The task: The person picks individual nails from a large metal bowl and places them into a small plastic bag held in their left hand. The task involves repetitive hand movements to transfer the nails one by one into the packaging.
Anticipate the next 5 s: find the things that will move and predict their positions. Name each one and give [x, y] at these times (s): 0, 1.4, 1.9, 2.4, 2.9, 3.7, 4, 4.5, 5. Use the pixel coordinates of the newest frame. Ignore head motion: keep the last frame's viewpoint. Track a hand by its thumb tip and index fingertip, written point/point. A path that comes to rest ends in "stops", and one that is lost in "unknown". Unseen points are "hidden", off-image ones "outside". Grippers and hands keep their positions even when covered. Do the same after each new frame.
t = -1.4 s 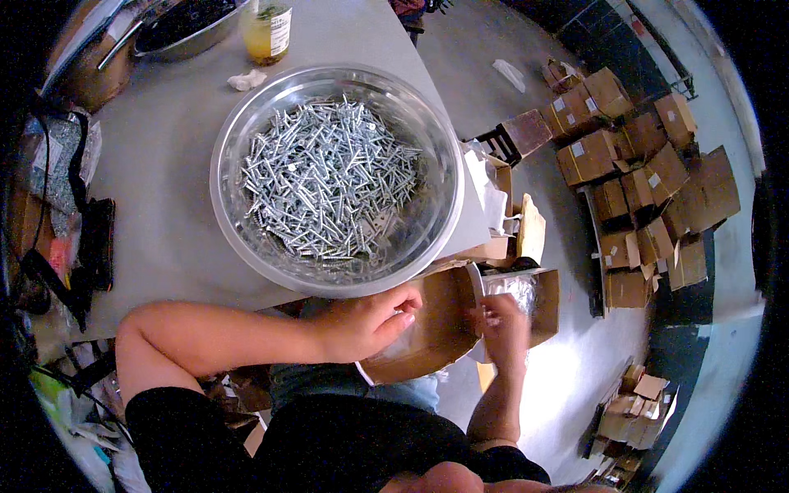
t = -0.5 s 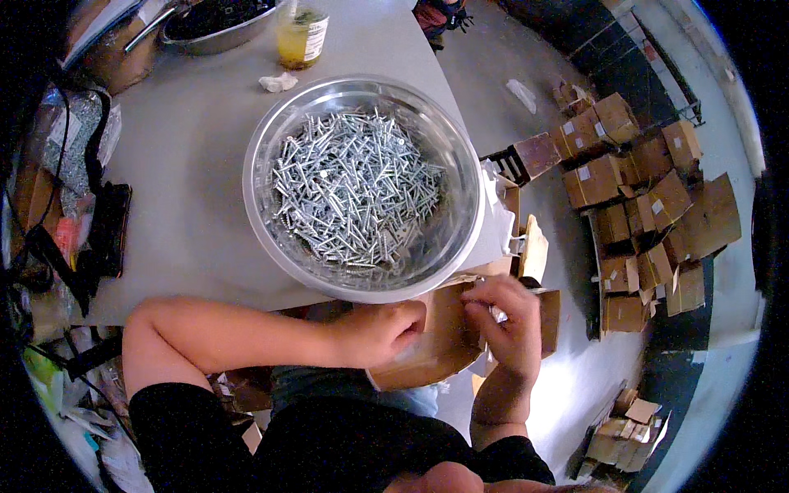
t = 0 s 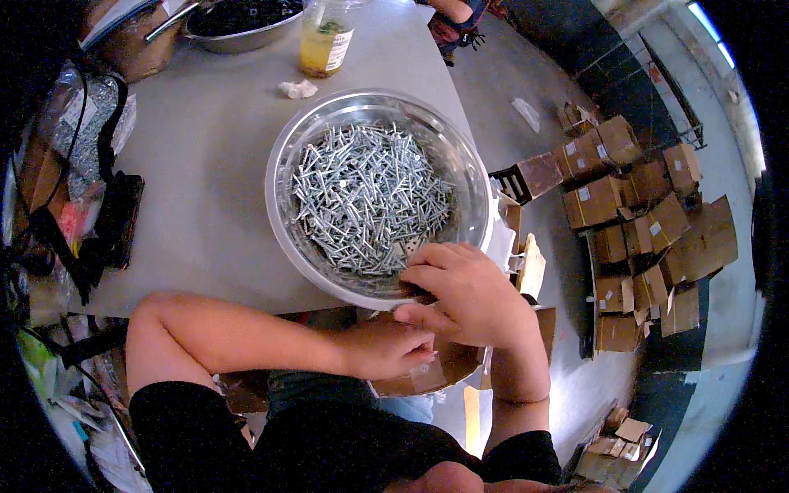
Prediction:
small clear plastic bag: [419, 367] [425, 353] [416, 353] [414, 355] [434, 348] [453, 343] [497, 350] hidden hidden
few silver nails: hidden [436, 346] [418, 352] [426, 351] [434, 349] [452, 345] hidden hidden hidden
left hand: [428, 359]/[431, 343] [432, 375]/[431, 359] [434, 387]/[434, 357] [431, 385]/[425, 354] [428, 353]/[434, 341] [429, 340]/[425, 338] [427, 336]/[429, 329] [425, 340]/[428, 332] [416, 352]/[417, 347]
right hand: [406, 313]/[408, 279] [449, 355]/[446, 343] [433, 366]/[435, 347] [425, 369]/[427, 351] [441, 354]/[461, 346] [460, 351]/[472, 350] [500, 339]/[509, 336] [412, 348]/[414, 338] [451, 324]/[464, 300]

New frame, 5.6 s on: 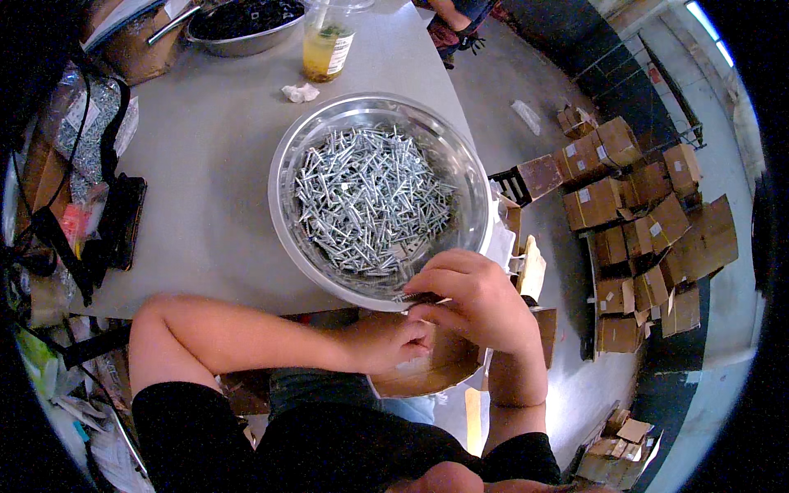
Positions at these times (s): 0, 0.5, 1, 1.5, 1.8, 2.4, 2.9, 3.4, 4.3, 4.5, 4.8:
small clear plastic bag: [411, 360] [402, 356] [415, 355] [418, 362] [409, 343] [412, 350] [424, 341] [430, 348] hidden hidden hidden
small clear plastic bag: hidden hidden hidden hidden hidden hidden hidden hidden hidden [419, 335] [408, 357]
few silver nails: [408, 297] [440, 304] [424, 366] [423, 376] [454, 364] [415, 349] hidden hidden hidden hidden hidden
left hand: [425, 353]/[422, 345] [427, 345]/[428, 337] [436, 340]/[429, 340] [440, 354]/[435, 355] [432, 360]/[414, 352] [426, 379]/[419, 354] [440, 346]/[435, 329] [427, 342]/[425, 335] [426, 337]/[431, 322] [424, 344]/[430, 326] [422, 349]/[423, 345]
right hand: [418, 311]/[415, 289] [440, 312]/[446, 297] [429, 373]/[427, 366] [427, 380]/[426, 372] [457, 370]/[460, 359] [425, 367]/[424, 347] [440, 348]/[448, 343] [455, 344]/[459, 338] [422, 331]/[423, 319] [424, 345]/[440, 327] [442, 344]/[444, 316]

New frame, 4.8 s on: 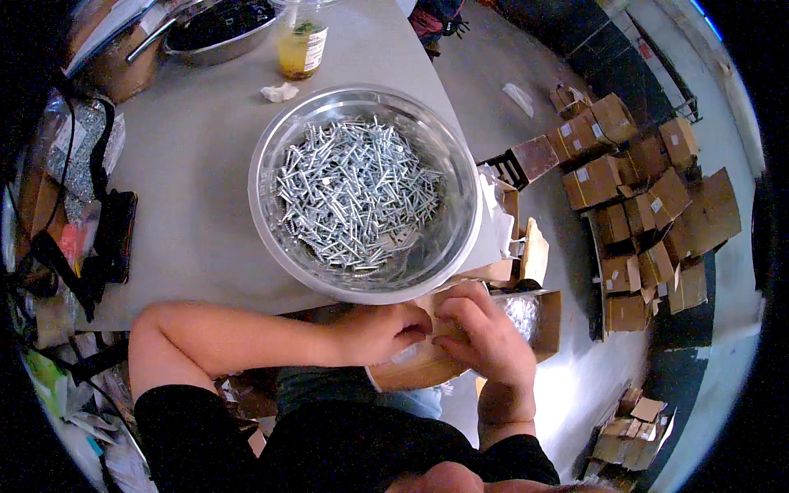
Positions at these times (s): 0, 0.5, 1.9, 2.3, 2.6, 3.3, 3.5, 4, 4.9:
small clear plastic bag: [408, 350] [411, 350] [405, 351] [404, 351] [404, 345] [409, 344] [409, 347] [424, 341] hidden
few silver nails: hidden hidden [419, 282] [418, 292] [440, 312] [410, 342] [409, 347] hidden hidden
left hand: [422, 341]/[422, 337] [420, 343]/[422, 338] [433, 337]/[438, 327] [432, 343]/[426, 332] [436, 343]/[431, 334] [421, 373]/[420, 351] [422, 379]/[419, 353] [431, 341]/[431, 330] [427, 332]/[425, 322]
right hand: [440, 336]/[440, 306] [383, 313]/[375, 267] [443, 315]/[432, 298] [439, 325]/[427, 302] [452, 330]/[455, 324] [429, 364]/[423, 348] [426, 366]/[421, 346] [440, 343]/[448, 338] [441, 344]/[447, 333]

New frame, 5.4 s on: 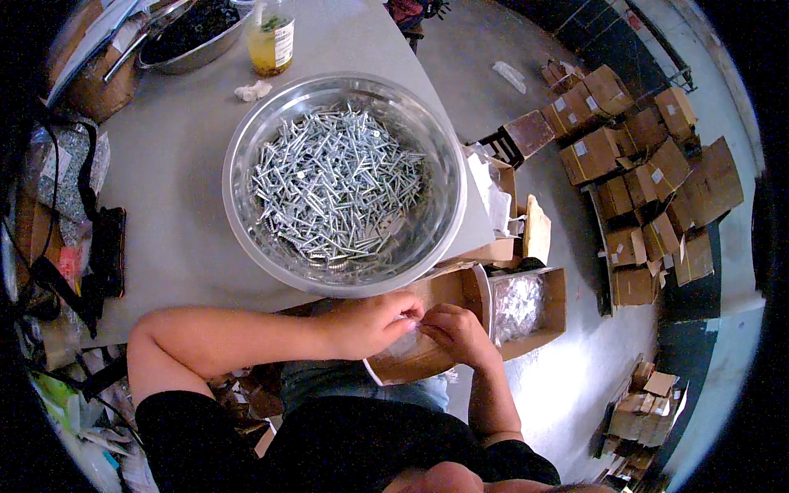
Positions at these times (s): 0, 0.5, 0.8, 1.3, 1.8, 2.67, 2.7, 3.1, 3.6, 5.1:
small clear plastic bag: [412, 330] [412, 336] [404, 346] [408, 343] [417, 348] [403, 327] [404, 328] [412, 336] [408, 329] [410, 326]
few silver nails: hidden hidden hidden [383, 282] [400, 262] [432, 317] [432, 321] [414, 333] [412, 328] hidden
left hand: [412, 330]/[416, 317] [413, 340]/[418, 330] [417, 331]/[427, 322] [415, 332]/[412, 327] [427, 337]/[408, 333] [429, 342]/[416, 335] [428, 344]/[415, 337] [429, 348]/[418, 331] [427, 347]/[413, 328] [426, 327]/[420, 316]
right hand: [428, 333]/[424, 327] [433, 325]/[440, 322] [363, 304]/[371, 247] [401, 297]/[387, 273] [425, 275]/[416, 259] [450, 319]/[444, 308] [449, 326]/[442, 315] [431, 335]/[426, 327] [436, 337]/[430, 328] [433, 327]/[440, 318]

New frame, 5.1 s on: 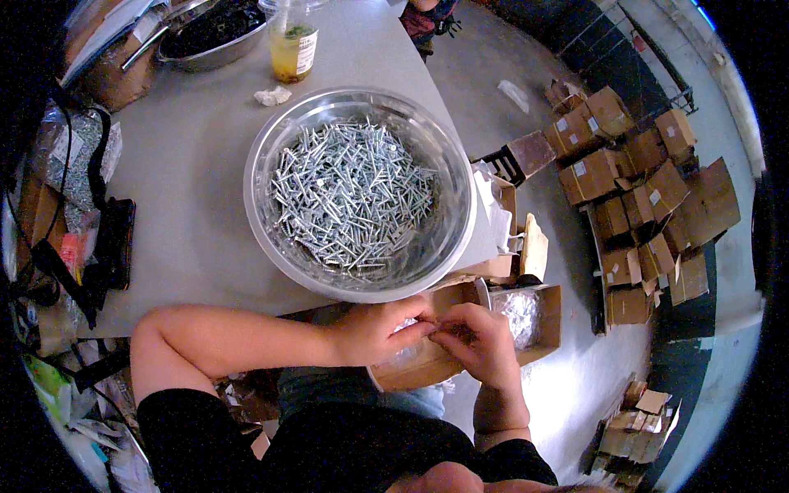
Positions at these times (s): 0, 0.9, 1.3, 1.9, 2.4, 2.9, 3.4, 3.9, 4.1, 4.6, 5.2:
small clear plastic bag: hidden hidden [424, 347] [411, 351] [401, 354] [401, 351] [402, 353] [412, 341] [406, 349] [416, 345] [419, 340]
few silver nails: hidden hidden hidden hidden [391, 286] [391, 286] [434, 278] [430, 340] [406, 349] [416, 345] [428, 341]
left hand: [430, 335]/[425, 325] [422, 330]/[422, 320] [416, 346]/[419, 334] [418, 333]/[430, 321] [430, 344]/[424, 337] [429, 335]/[422, 327] [431, 344]/[420, 336] [426, 366]/[411, 346] [423, 371]/[415, 348] [432, 372]/[423, 343] [427, 336]/[426, 326]
right hand: [437, 336]/[443, 328] [409, 335]/[414, 317] [437, 346]/[440, 341] [371, 314]/[370, 265] [401, 307]/[394, 281] [417, 307]/[412, 295] [451, 285]/[452, 280] [445, 347]/[444, 339] [423, 361]/[422, 345] [426, 360]/[427, 344] [441, 340]/[448, 332]

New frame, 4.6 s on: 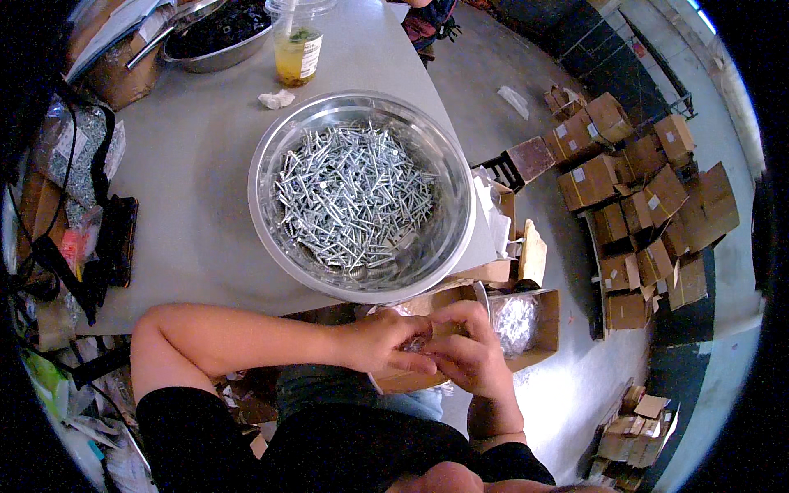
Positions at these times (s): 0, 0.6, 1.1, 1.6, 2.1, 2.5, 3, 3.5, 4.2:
small clear plastic bag: hidden hidden hidden hidden [413, 340] [409, 354] [408, 357] [412, 353] [415, 350]
few silver nails: hidden hidden hidden hidden hidden hidden [395, 287] [424, 291] [425, 348]
left hand: [431, 374]/[422, 345] [426, 338]/[426, 328] [425, 340]/[421, 334] [422, 335]/[423, 323] [412, 343]/[420, 328] [419, 348]/[432, 338] [417, 353]/[410, 349] [428, 349]/[422, 341] [425, 379]/[417, 354]
right hand: [425, 362]/[427, 346] [440, 342]/[447, 334] [450, 344]/[454, 340] [421, 341]/[429, 333] [417, 348]/[426, 336] [417, 301]/[425, 261] [408, 304]/[393, 281] [449, 301]/[439, 288] [440, 359]/[441, 348]

